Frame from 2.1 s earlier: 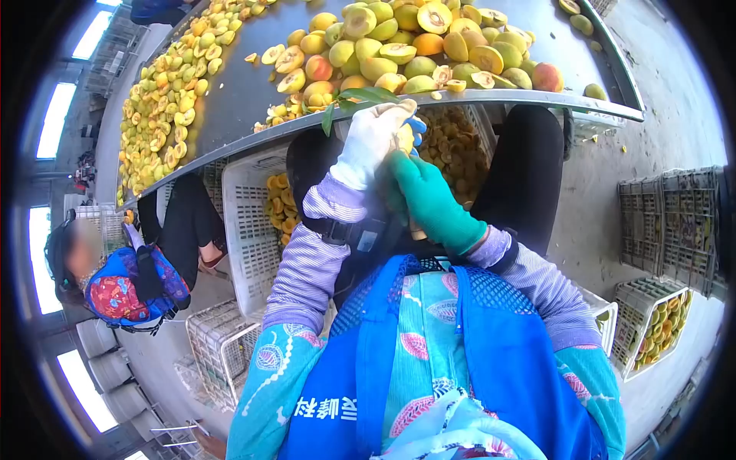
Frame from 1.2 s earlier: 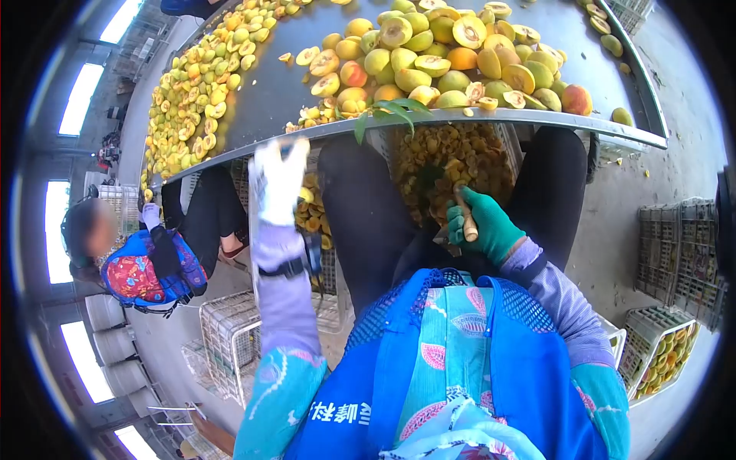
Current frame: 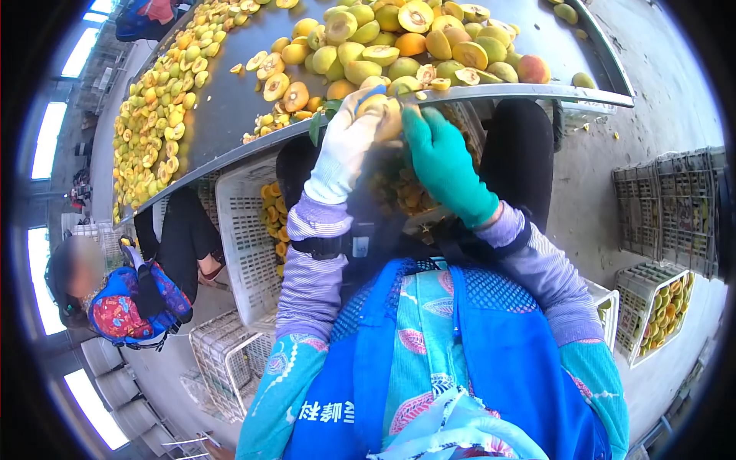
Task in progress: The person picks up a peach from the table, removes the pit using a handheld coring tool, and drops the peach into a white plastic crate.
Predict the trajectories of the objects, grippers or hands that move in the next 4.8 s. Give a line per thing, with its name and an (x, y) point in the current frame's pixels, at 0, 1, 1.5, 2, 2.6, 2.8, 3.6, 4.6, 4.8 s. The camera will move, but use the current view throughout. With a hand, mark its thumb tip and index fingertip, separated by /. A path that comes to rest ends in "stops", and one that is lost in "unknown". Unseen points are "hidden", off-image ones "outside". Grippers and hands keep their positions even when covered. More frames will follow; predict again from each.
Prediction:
wooden-handled coring tool: (414, 144) (419, 172) (422, 189) (429, 195) (365, 141) (384, 151) (412, 195) (410, 180) (416, 148)
yellow-orange peach half: (382, 116) (402, 126) (419, 130) hidden hidden hidden hidden hidden hidden
red-blushed peach half: (296, 97) (296, 97) (296, 97) (296, 97) (335, 112) (365, 125) (409, 138) hidden hidden
left hand: (375, 107)/(383, 89) (386, 101)/(396, 105) (419, 94)/(431, 110) (252, 134)/(252, 145) (335, 108)/(332, 85) (343, 99)/(372, 96) (409, 111)/(412, 125) (287, 84)/(266, 64) (286, 81)/(280, 70)
right hand: (404, 128)/(405, 116) (401, 162)/(399, 161) (418, 137)/(407, 168) (425, 165)/(417, 183) (359, 137)/(369, 141) (381, 146)/(387, 152) (393, 160)/(390, 181) (400, 145)/(397, 167) (410, 113)/(400, 136)

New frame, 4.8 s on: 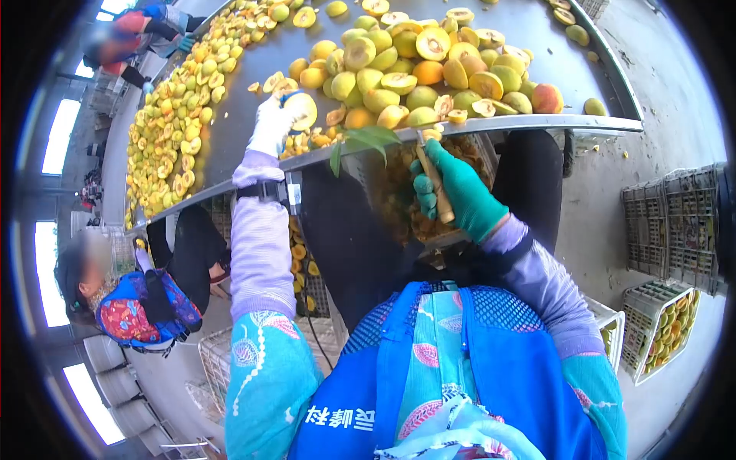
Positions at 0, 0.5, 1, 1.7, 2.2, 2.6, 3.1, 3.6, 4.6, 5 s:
wooden-handled coring tool: (434, 182) (414, 190) (428, 224) (438, 217) (404, 168) (408, 184) (423, 226) (427, 224) (423, 215) (403, 178)
yellow peach half: (300, 110) (395, 170) (420, 163) hidden hidden hidden hidden hidden hidden hidden
yellow-orange peach half: (360, 120) (360, 120) (360, 120) (363, 131) (366, 141) (387, 161) (418, 157) (420, 166) hidden hidden
yellow-green peach half: hidden hidden hidden (330, 114) (330, 114) (330, 114) (330, 114) (330, 114) (326, 104) (371, 141)
left hand: (305, 106)/(298, 93) (361, 139)/(393, 138) (414, 128)/(420, 141) (368, 118)/(347, 110) (329, 122)/(363, 114) (363, 129)/(395, 132) (427, 129)/(430, 139) (441, 147)/(437, 160) (333, 108)/(321, 93) (370, 132)/(365, 110)
right hand: (428, 147)/(418, 169) (409, 184)/(413, 188) (412, 192)/(403, 207) (437, 178)/(426, 209) (400, 169)/(403, 175) (402, 190)/(400, 183) (419, 177)/(406, 208) (420, 176)/(408, 211) (418, 181)/(410, 206) (395, 141)/(391, 154)

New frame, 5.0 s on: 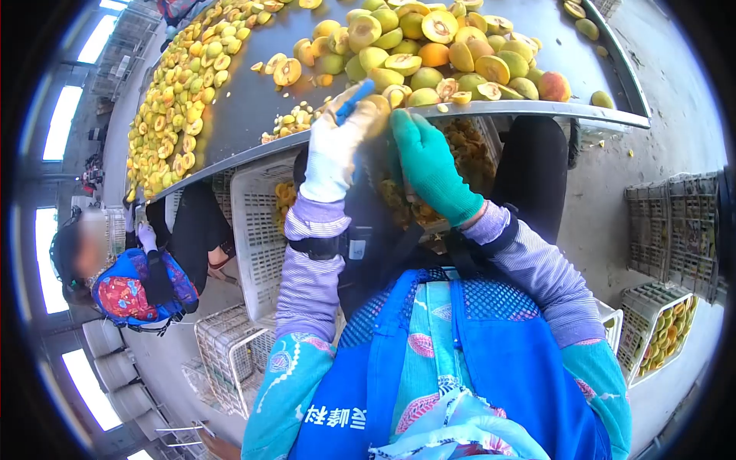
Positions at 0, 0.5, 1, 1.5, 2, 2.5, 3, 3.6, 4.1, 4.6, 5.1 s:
wooden-handled coring tool: (403, 155) (409, 171) (415, 193) (422, 225) (445, 172) hidden hidden (442, 212) (446, 208) (444, 153) hidden
yellow-green peach half: (371, 116) (400, 146) (419, 140) (342, 162) hidden hidden hidden hidden hidden hidden hidden
yellow peach half: (394, 95) (394, 95) (394, 95) (394, 95) (393, 84) (400, 127) (421, 145) (436, 147) (324, 155) hidden hidden
yellow-green peach half: (385, 78) (385, 78) (385, 78) (385, 78) (385, 78) (385, 78) (385, 78) (385, 78) (385, 78) (377, 91) (413, 115)
left hand: (371, 108)/(367, 86) (380, 127)/(396, 117) (400, 110)/(420, 116) (319, 124)/(350, 128) (388, 89)/(390, 70) (376, 108)/(398, 99) (398, 115)/(415, 117) (430, 112)/(432, 119) (301, 127)/(322, 132) (385, 88)/(371, 77) (393, 90)/(410, 87)
right hand: (395, 117)/(392, 132) (407, 166)/(410, 167) (414, 166)/(404, 189) (418, 176)/(420, 228) (443, 140)/(436, 156) (419, 152)/(416, 166) (416, 190)/(416, 161) (441, 164)/(429, 202) (445, 170)/(435, 204) (445, 125)/(437, 146) (423, 133)/(418, 142)

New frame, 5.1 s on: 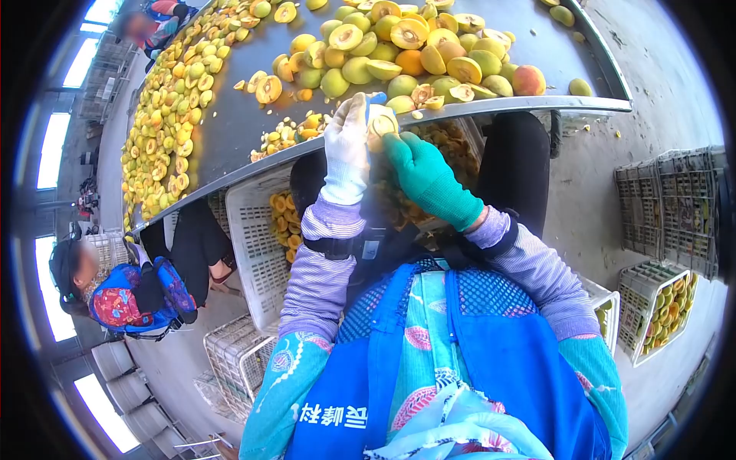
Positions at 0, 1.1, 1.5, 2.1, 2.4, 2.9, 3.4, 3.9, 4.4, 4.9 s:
wooden-handled coring tool: hidden (401, 182) (379, 201) (410, 185) (398, 162) (383, 126) (383, 133) (390, 151) (397, 170) (396, 176)
yellow-green peach half: (381, 123) (395, 129) (362, 142) (272, 193) hidden hidden hidden hidden hidden hidden
green peach half: (335, 82) (335, 82) (335, 82) (335, 82) (327, 71) (347, 94) (367, 100) (382, 108) (395, 114) (388, 127)
left hand: (357, 103)/(375, 96) (393, 96)/(407, 109) (349, 110)/(366, 121) (268, 156)/(262, 158) (343, 87)/(332, 63) (328, 86)/(348, 78) (344, 86)/(357, 86) (375, 90)/(376, 94) (402, 92)/(399, 98) (397, 103)/(402, 115)
right hand: (389, 140)/(388, 148) (394, 136)/(390, 167) (360, 158)/(354, 196) (399, 156)/(394, 176) (386, 130)/(384, 158) (373, 124)/(385, 126) (373, 130)/(391, 133) (376, 145)/(373, 144) (393, 123)/(381, 154) (389, 133)/(381, 160)

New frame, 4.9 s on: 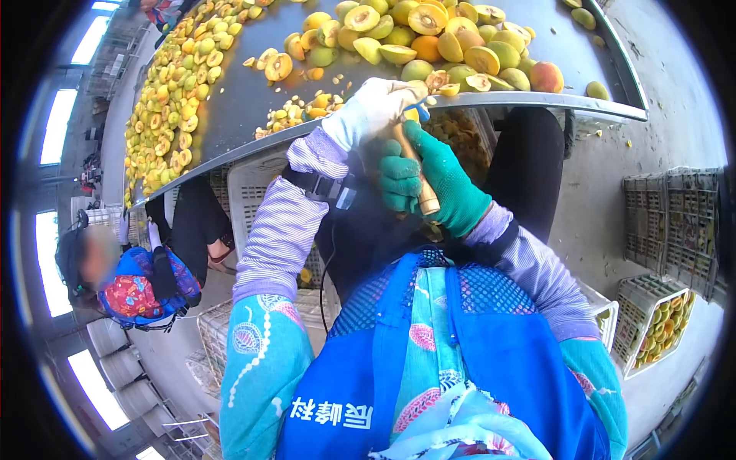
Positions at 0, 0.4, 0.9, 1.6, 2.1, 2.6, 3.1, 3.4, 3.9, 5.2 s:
wooden-handled coring tool: (414, 167) (411, 183) (405, 173) (420, 193) (418, 112) (404, 124) (414, 128) (421, 173) (435, 188) (413, 132)
green peach half: (411, 115) (399, 131) (399, 121) (286, 169) hidden hidden hidden hidden hidden hidden
yellow-green peach half: (368, 49) (368, 49) (368, 49) (368, 49) (384, 79) (386, 102) (408, 105) (413, 114) (281, 168) hidden
green peach half: (397, 54) (397, 54) (397, 54) (397, 54) (397, 54) (397, 54) (397, 54) (397, 54) (397, 54) (398, 114)
left hand: (418, 90)/(422, 103) (406, 109)/(409, 123) (400, 91)/(413, 105) (280, 130)/(270, 141) (358, 64)/(372, 54) (353, 78)/(377, 76) (406, 89)/(411, 84) (418, 81)/(422, 95) (274, 116)/(279, 123) (385, 99)/(400, 88)
right hand: (409, 121)/(399, 149) (394, 140)/(394, 171) (397, 127)/(390, 154) (410, 161)/(405, 186) (412, 76)/(404, 100) (399, 123)/(398, 131) (407, 128)/(401, 146) (410, 123)/(399, 160) (427, 152)/(418, 178) (410, 131)/(414, 136)

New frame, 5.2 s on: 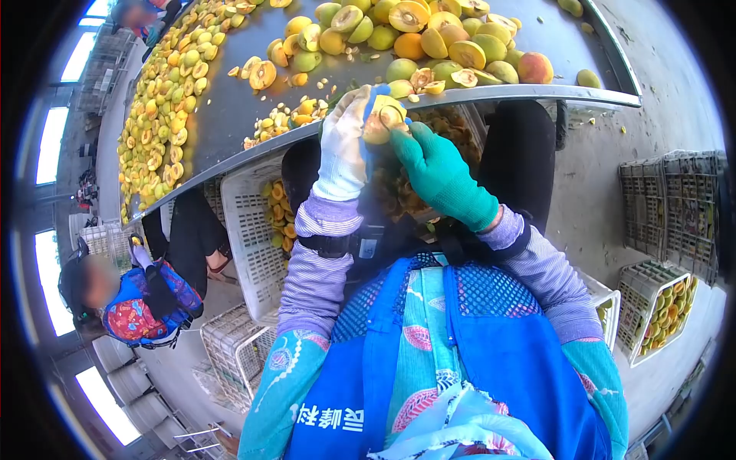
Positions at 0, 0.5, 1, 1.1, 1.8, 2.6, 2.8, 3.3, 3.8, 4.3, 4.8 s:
wooden-handled coring tool: (400, 136) (404, 138) (404, 179) (408, 180) (370, 209) (448, 163) (433, 144) (391, 132) (398, 158) (406, 188) (400, 194)
green peach half: (383, 118) (392, 113) (393, 113) (402, 121) (354, 142) hidden hidden hidden hidden hidden hidden
green peach half: (382, 37) (382, 37) (382, 37) (382, 37) (382, 37) (347, 63) (338, 71) (369, 108) (385, 115) (397, 124) (400, 124)
left hand: (369, 105)/(384, 91) (375, 92)/(383, 86) (392, 87)/(397, 92) (414, 99)/(411, 106) (342, 107)/(360, 122) (408, 65)/(394, 48) (331, 58)/(336, 52) (339, 93)/(370, 89) (360, 91)/(369, 92) (395, 94)/(402, 108) (399, 94)/(406, 106)
right hand: (396, 136)/(402, 140) (395, 146)/(393, 139) (397, 124)/(384, 167) (399, 128)/(389, 167) (350, 158)/(347, 198) (447, 121)/(434, 149) (425, 108)/(421, 132) (385, 129)/(389, 134) (388, 135)/(379, 153) (400, 133)/(392, 176) (391, 139)/(381, 180)

